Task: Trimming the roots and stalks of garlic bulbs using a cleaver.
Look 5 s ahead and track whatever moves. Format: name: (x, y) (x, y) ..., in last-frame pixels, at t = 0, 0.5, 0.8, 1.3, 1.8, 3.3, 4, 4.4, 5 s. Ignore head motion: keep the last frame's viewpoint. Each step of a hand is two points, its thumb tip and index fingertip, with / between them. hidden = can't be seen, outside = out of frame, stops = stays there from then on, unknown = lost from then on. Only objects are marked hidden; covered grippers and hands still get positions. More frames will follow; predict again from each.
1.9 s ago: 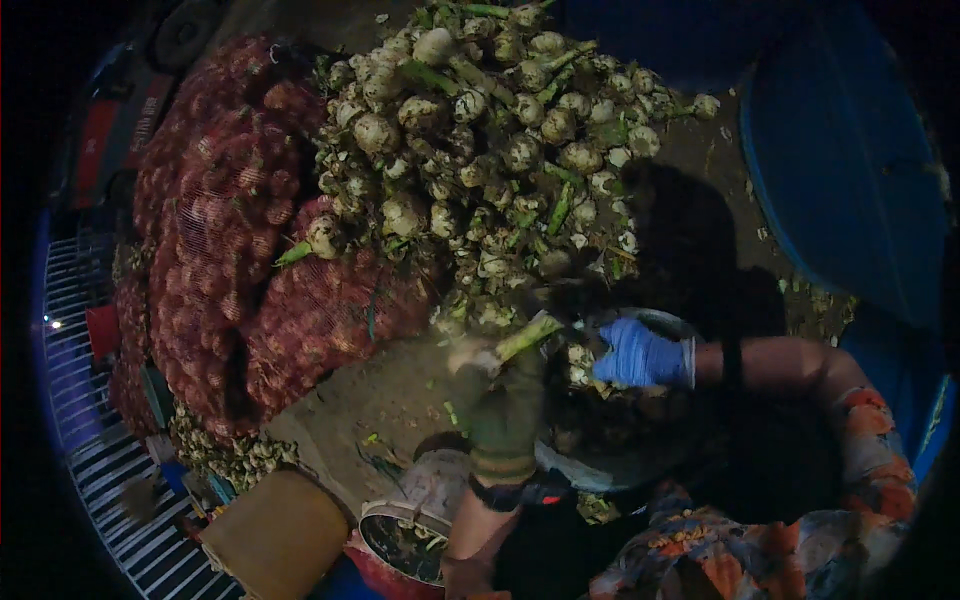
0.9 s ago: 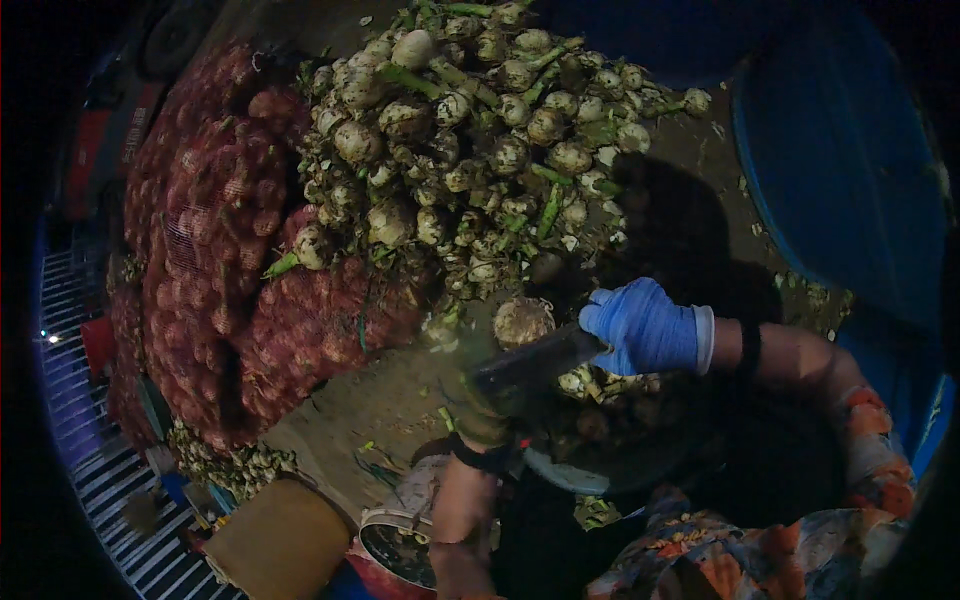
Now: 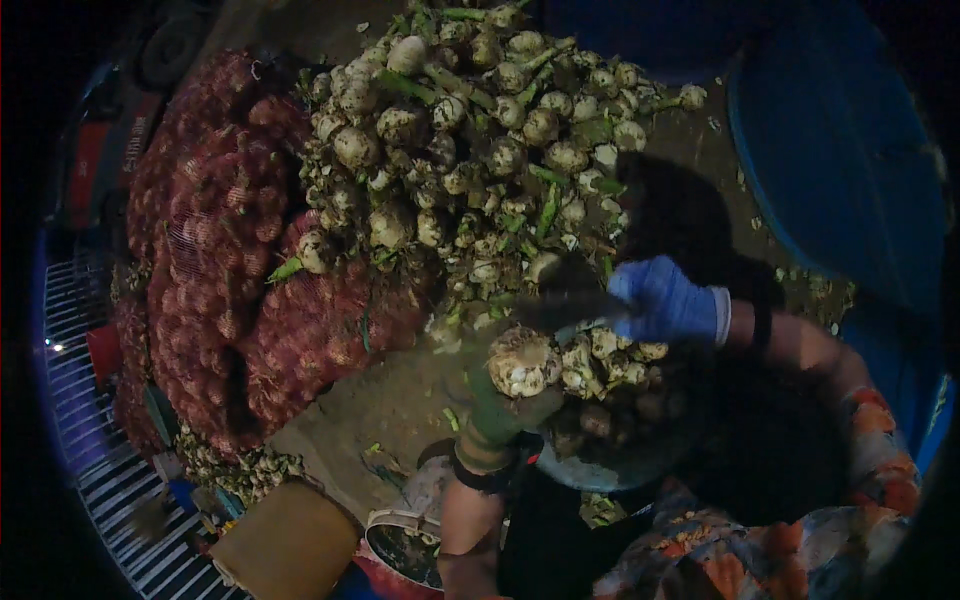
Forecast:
steel cleaver: (562, 309) (558, 394) (589, 281) hidden hidden (547, 400) (598, 280) (593, 286) (585, 295)
large garlic bulb with stalk: (523, 361) (549, 361) (558, 406) (483, 329) (479, 360) hidden hidden hidden hidden
garlic bulb with slender stalk: hidden hidden hidden hidden hidden (534, 358) (561, 405) (479, 324) (572, 425)
left hand: (554, 390)/(523, 324) (581, 422)/(584, 375) (533, 404)/(557, 361) (461, 346)/(484, 304) (495, 372)/(498, 347) (576, 410)/(581, 359) (547, 412)/(574, 371) (447, 328)/(493, 289) (548, 381)/(550, 348)
right hand: (618, 327)/(621, 308) (616, 373)/(605, 341) (632, 304)/(636, 288) (596, 362)/(594, 345) (603, 356)/(607, 345) (613, 383)/(605, 350) (640, 304)/(647, 288) (596, 368)/(597, 352) (621, 340)/(630, 321)

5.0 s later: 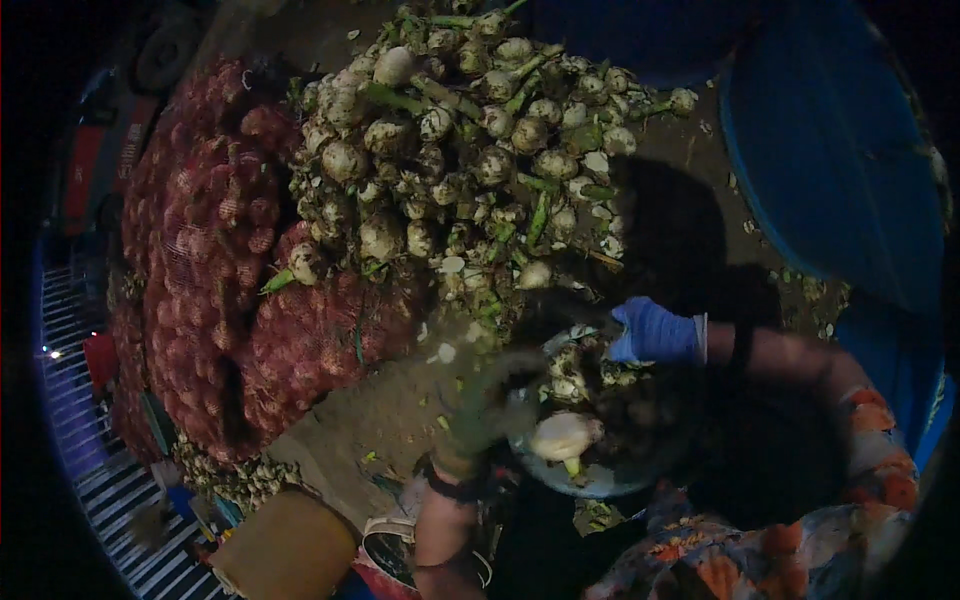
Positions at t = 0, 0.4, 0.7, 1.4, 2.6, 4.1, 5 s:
steel cleaver: (571, 304) (574, 271) (586, 259) (541, 354) (538, 374) (587, 245) (537, 395)
garlic bulb with slender stalk: (559, 436) (614, 399) (614, 399) (614, 399) (614, 399) (614, 399) hidden
small garlic bulb: hidden hidden (473, 312) (486, 321) (543, 363) (544, 422) hidden
white garlic bulb with green stalk: (534, 274) (534, 274) (534, 274) (534, 274) (534, 274) hidden (536, 352)
left hand: (533, 394)/(534, 361) (501, 302)/(481, 277) (492, 351)/(474, 329) (508, 334)/(484, 306) (552, 436)/(564, 383) (537, 282)/(538, 244) (577, 400)/(579, 369)
right hand: (608, 349)/(618, 329) (614, 329)/(618, 317) (624, 315)/(627, 309) (601, 356)/(603, 329) (607, 349)/(603, 324) (624, 303)/(627, 291) (608, 384)/(604, 346)

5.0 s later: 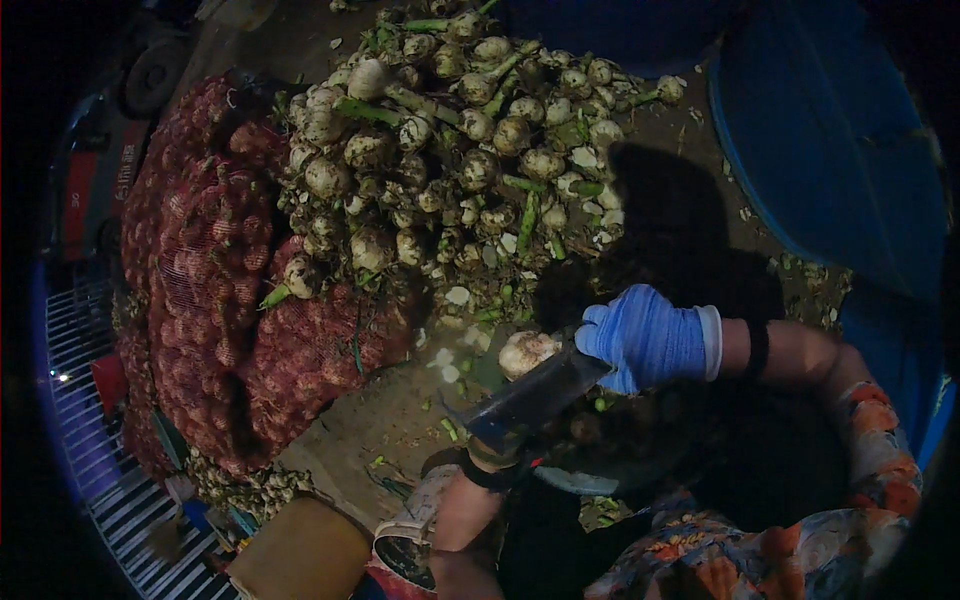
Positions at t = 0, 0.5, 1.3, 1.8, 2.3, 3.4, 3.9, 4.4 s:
steel cleaver: (531, 399) (581, 296) (538, 288) (558, 297) (527, 330) (564, 288) (543, 295) (570, 299)
white garlic bulb with green stalk: (530, 355) (546, 392) (483, 357) (568, 389) hidden hidden hidden hidden
large dirty garlic bulb: (372, 247) (372, 247) (372, 247) (372, 247) (427, 310) (461, 353) (470, 359) (596, 443)
left hand: (571, 402)/(571, 371) (571, 410)/(572, 377) (468, 364)/(473, 313) (395, 266)/(351, 251) (442, 319)/(426, 289) (411, 377)/(464, 322) (442, 365)/(461, 329) (526, 401)/(511, 349)
right hand: (601, 385)/(595, 347) (627, 312)/(633, 295) (570, 345)/(580, 332) (594, 343)/(604, 334) (589, 344)/(594, 317) (614, 320)/(615, 307) (578, 349)/(583, 328) (611, 348)/(615, 338)

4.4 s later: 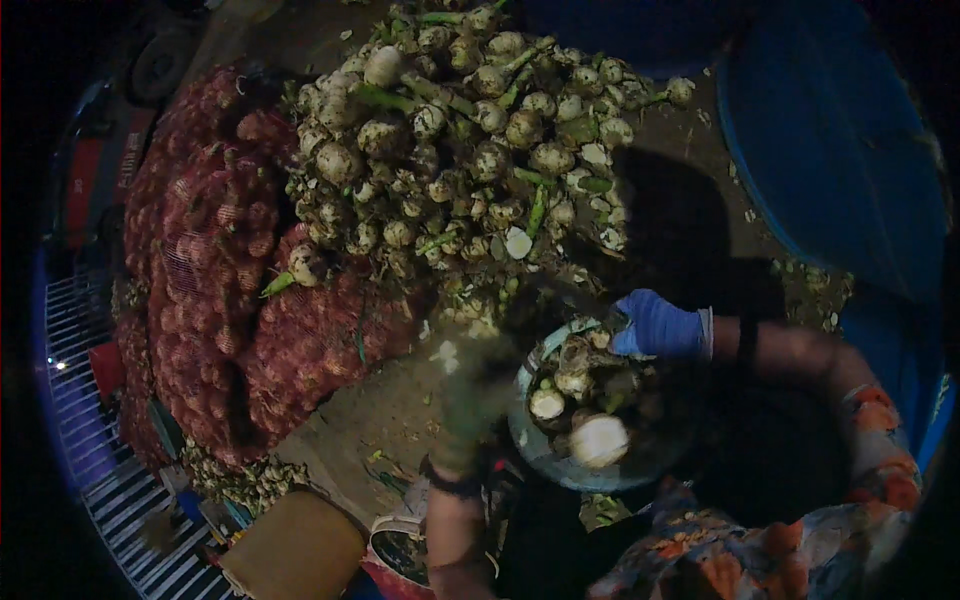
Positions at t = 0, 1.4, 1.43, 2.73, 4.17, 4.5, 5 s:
steel cleaver: (571, 295) (534, 404) (535, 400) (565, 292) (529, 407) (544, 361) (563, 340)
dirty garlic bulb: hidden (537, 356) (538, 354) (638, 400) hidden hidden hidden
small garlic bulb with thin stalk: hidden hidden hidden hidden (525, 363) (550, 391) (472, 328)
left hand: (528, 395)/(512, 343) (558, 411)/(568, 370) (557, 410)/(570, 370) (447, 297)/(420, 274) (557, 418)/(573, 371) (576, 428)/(590, 366) (427, 346)/(470, 316)
right hand: (612, 345)/(615, 335) (603, 371)/(591, 341) (604, 358)/(595, 329) (601, 341)/(609, 329) (601, 384)/(592, 350) (603, 350)/(599, 326) (600, 382)/(608, 371)

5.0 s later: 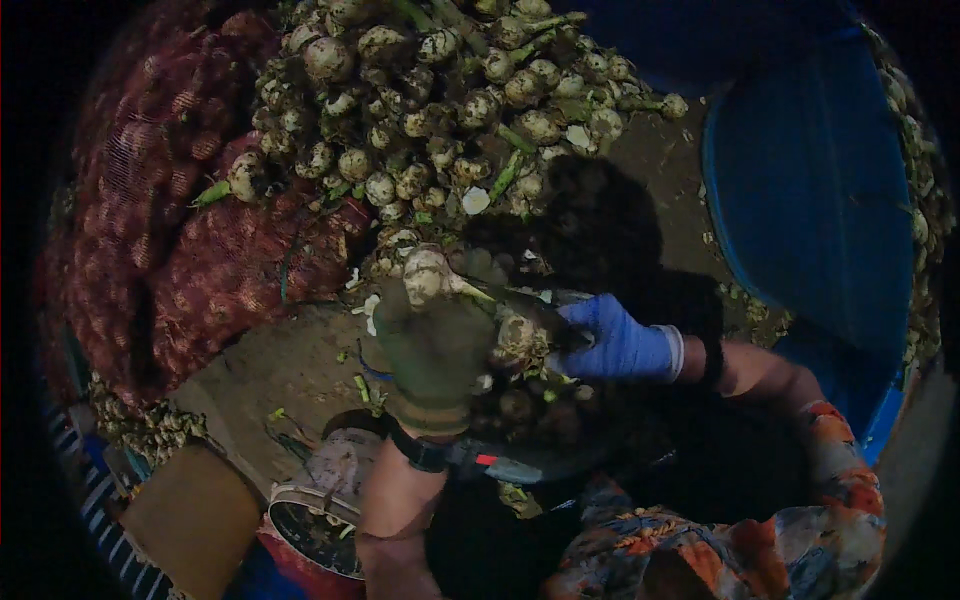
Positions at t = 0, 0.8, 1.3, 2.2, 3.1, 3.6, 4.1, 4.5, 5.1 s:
steel cleaver: (525, 307) (525, 249) (530, 229) (478, 374) (504, 294) (518, 253) (503, 264) (519, 271) (536, 234)
small garlic bulb with thin stalk: (426, 276) (554, 416) hidden hidden hidden hidden hidden hidden hidden
garlic bulb with thick green stalk: (249, 175) (249, 175) (248, 198) (479, 330) (421, 281) (466, 321) (454, 342) (395, 366) hidden
left hand: (383, 279)/(442, 254) (381, 256)/(346, 212) (261, 204)/(247, 192) (492, 391)/(510, 358) (366, 292)/(415, 249) (412, 307)/(460, 291) (389, 319)/(433, 301) (383, 339)/(438, 310) (424, 190)/(409, 168)
right hand: (558, 359)/(568, 349) (557, 317)/(558, 312) (563, 296)/(557, 286) (559, 361)/(546, 321) (541, 346)/(537, 323) (542, 304)/(554, 292) (542, 323)/(545, 312) (559, 329)/(562, 322) (568, 303)/(571, 299)

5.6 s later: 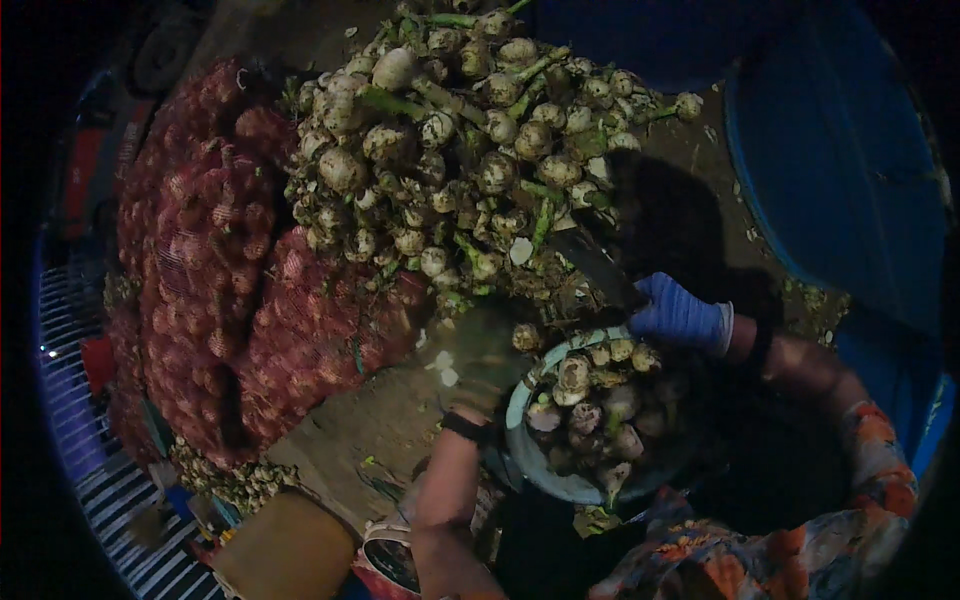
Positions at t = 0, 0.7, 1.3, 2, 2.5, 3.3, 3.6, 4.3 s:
steel cleaver: (594, 267) (540, 411) (583, 298) (571, 282) (590, 239) (564, 301) (560, 292) (577, 270)
garlic bulb with long green stalk: hidden (542, 370) (530, 384) (454, 347) (521, 397) hidden hidden hidden
small white garlic bulb: (435, 261) (435, 261) (435, 261) (435, 261) (435, 261) (440, 298) (442, 312) hidden
left hand: (536, 347)/(522, 313) (550, 432)/(582, 386) (545, 404)/(541, 366) (421, 360)/(453, 320) (513, 391)/(519, 364) (451, 260)/(418, 246) (461, 319)/(436, 290) (427, 453)/(402, 431)
right hand: (627, 330)/(629, 325) (611, 396)/(602, 363) (629, 312)/(636, 302) (586, 357)/(592, 345) (605, 326)/(616, 322) (606, 354)/(609, 348) (600, 346)/(604, 340) (611, 336)/(607, 324)

